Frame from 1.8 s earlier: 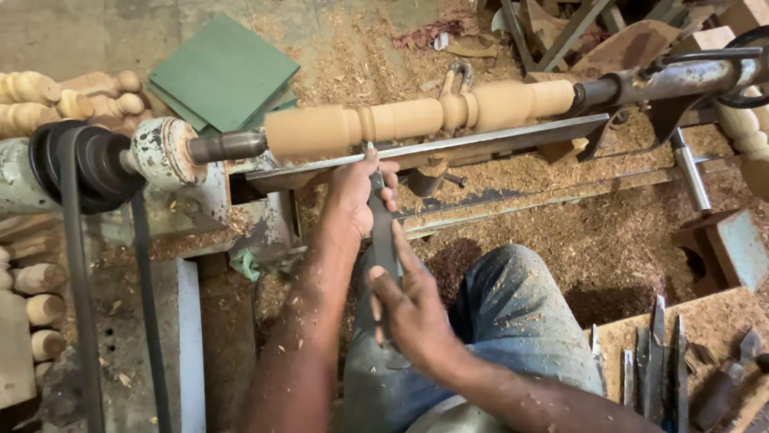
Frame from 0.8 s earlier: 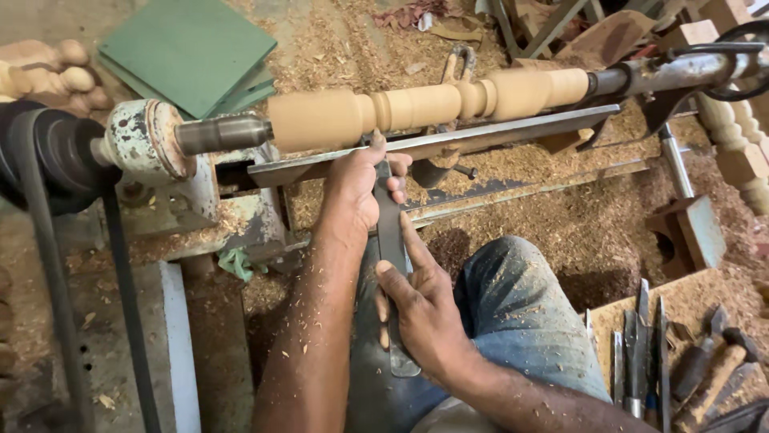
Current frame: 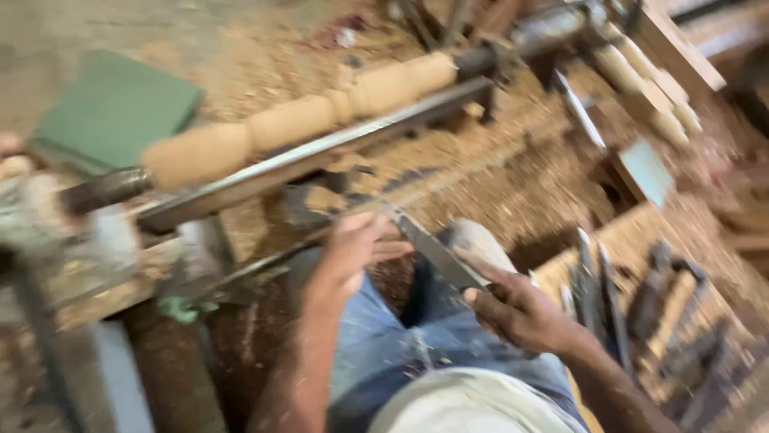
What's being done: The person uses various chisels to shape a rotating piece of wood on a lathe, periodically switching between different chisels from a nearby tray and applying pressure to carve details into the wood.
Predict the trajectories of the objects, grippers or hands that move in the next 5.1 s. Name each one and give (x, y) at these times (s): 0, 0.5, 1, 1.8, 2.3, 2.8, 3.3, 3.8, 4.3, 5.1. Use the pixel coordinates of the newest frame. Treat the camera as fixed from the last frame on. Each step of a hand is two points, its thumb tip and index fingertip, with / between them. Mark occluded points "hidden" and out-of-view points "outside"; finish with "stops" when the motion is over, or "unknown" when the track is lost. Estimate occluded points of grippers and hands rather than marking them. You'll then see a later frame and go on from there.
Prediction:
flat dark steel chisel: (459, 272) (557, 326) (551, 333) (542, 329) (539, 352) (705, 289) (555, 270) (469, 205) (459, 205) (451, 203)
left hand: (385, 210)/(398, 222) (292, 322)/(288, 315) (436, 249)/(435, 249) (397, 326)/(395, 324) (488, 331)/(484, 325) (703, 285)/(686, 249) (536, 194)/(542, 206) (433, 130)/(450, 139) (404, 120)/(430, 135) (403, 115)/(431, 132)
right hand: (465, 297)/(449, 253) (566, 332)/(578, 347) (568, 349)/(581, 337) (541, 337)/(547, 337) (528, 301)/(534, 293) (695, 231)/(696, 224) (607, 298)/(584, 261) (506, 227)/(490, 185) (492, 211)/(476, 176) (482, 215)/(474, 180)

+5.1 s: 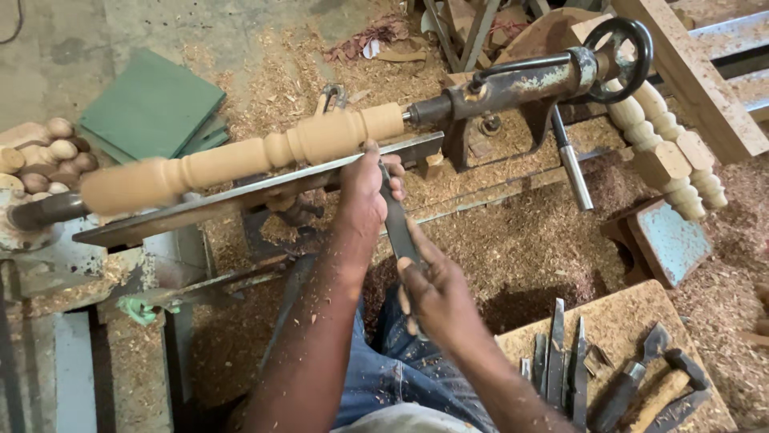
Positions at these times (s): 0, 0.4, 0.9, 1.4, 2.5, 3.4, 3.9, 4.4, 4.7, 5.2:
flat dark steel chisel: (401, 241) (408, 238) (415, 232) (420, 235) (440, 224) (439, 228) (429, 241) (429, 239) (415, 238) (440, 228)
left hand: (367, 140)/(397, 160) (367, 140)/(393, 160) (366, 139)/(385, 151) (362, 140)/(391, 155) (362, 140)/(397, 154) (370, 135)/(404, 152) (378, 139)/(403, 156) (379, 140)/(399, 152) (387, 134)/(407, 155) (380, 132)/(397, 142)
right hand: (402, 269)/(411, 225) (411, 263)/(416, 215) (423, 254)/(420, 209) (422, 256)/(414, 208) (450, 241)/(433, 208) (443, 246)/(436, 204) (432, 258)/(432, 211) (431, 257)/(434, 212) (414, 265)/(425, 216) (446, 245)/(444, 204)

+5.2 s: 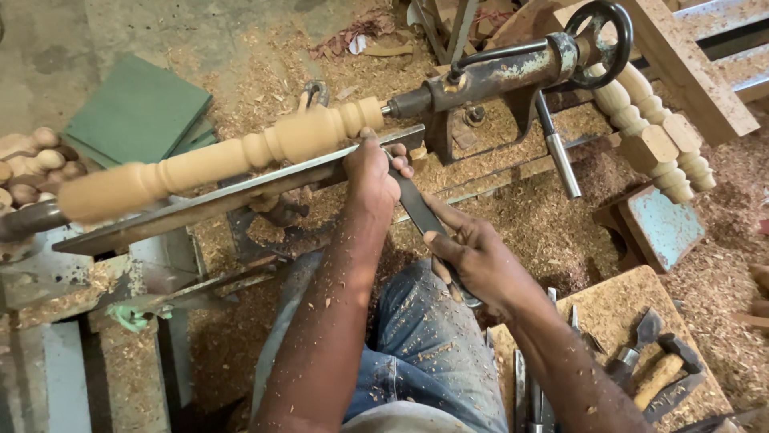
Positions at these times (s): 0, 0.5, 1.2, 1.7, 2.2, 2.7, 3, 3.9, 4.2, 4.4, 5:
flat dark steel chisel: (427, 224) (417, 223) (410, 228) (424, 224) (430, 226) (418, 229) (436, 225) (422, 224) (420, 229) (407, 236) (416, 231)
left hand: (364, 130)/(381, 138) (358, 128)/(375, 137) (370, 126)/(395, 145) (363, 131)/(379, 139) (360, 130)/(385, 139) (364, 132)/(378, 140) (362, 140)/(375, 146) (352, 135)/(375, 144) (362, 138)/(394, 151) (369, 135)/(400, 153) (365, 130)/(395, 149)
right hand: (429, 241)/(427, 200) (421, 247)/(419, 203) (413, 252)/(419, 203) (427, 243)/(420, 197) (445, 251)/(426, 204) (424, 247)/(422, 202) (451, 237)/(434, 195) (426, 244)/(421, 198) (418, 253)/(415, 204) (403, 269)/(411, 218) (416, 257)/(415, 210)

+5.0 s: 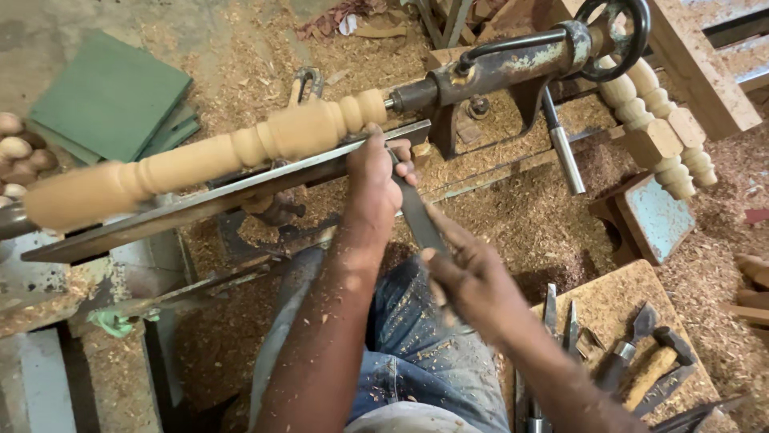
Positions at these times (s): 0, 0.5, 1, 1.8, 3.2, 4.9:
flat dark steel chisel: (422, 229) (410, 227) (424, 230) (427, 228) (447, 220) (513, 385)
round gouge with silver handle: (536, 407) (536, 407) (536, 407) (536, 407) (536, 407) (544, 420)
left hand: (368, 122)/(399, 142) (371, 121)/(405, 143) (368, 123)/(406, 143) (379, 123)/(401, 136) (382, 115)/(403, 128) unknown
right hand: (425, 258)/(423, 209) (410, 258)/(419, 203) (419, 250)/(425, 202) (431, 253)/(435, 201) (457, 239)/(448, 185) outside

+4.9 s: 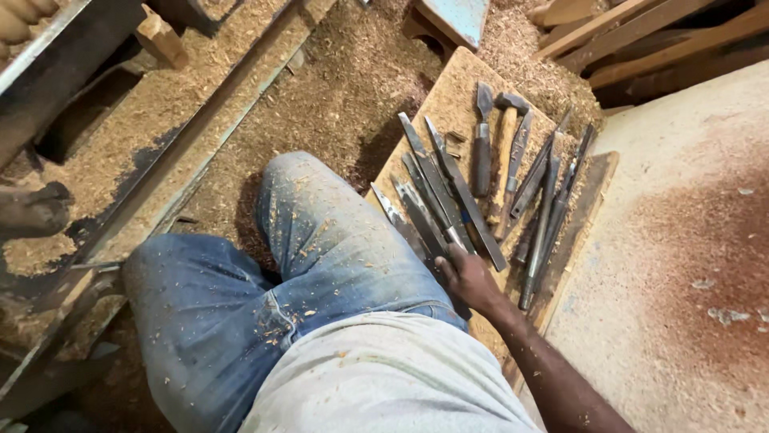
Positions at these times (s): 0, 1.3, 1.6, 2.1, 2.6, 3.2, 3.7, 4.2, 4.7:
round gouge with silver handle: (445, 223) outside outside outside outside outside outside outside outside
right hand: (437, 259)/(447, 258) outside/(21, 411) outside outside outside outside outside outside outside

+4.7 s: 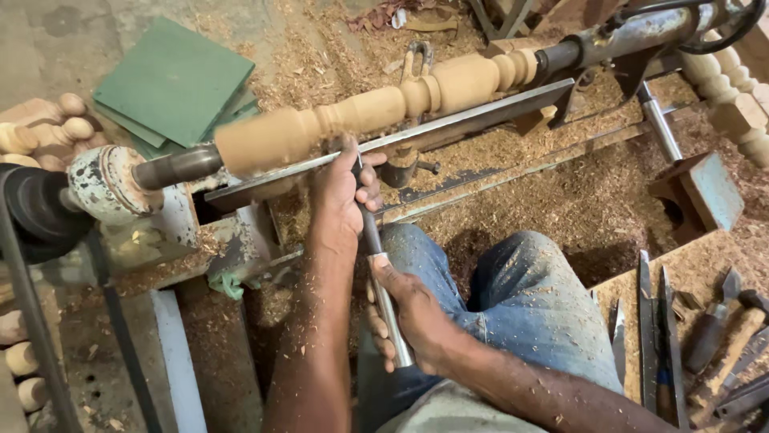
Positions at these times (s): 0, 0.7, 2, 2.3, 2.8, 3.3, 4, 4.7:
right hand: (381, 258)/(370, 297) (379, 249)/(364, 295) (395, 245)/(388, 296) (391, 250)/(380, 302) (402, 249)/(396, 299) (392, 246)/(383, 298) (384, 247)/(371, 296) (391, 246)/(372, 294)

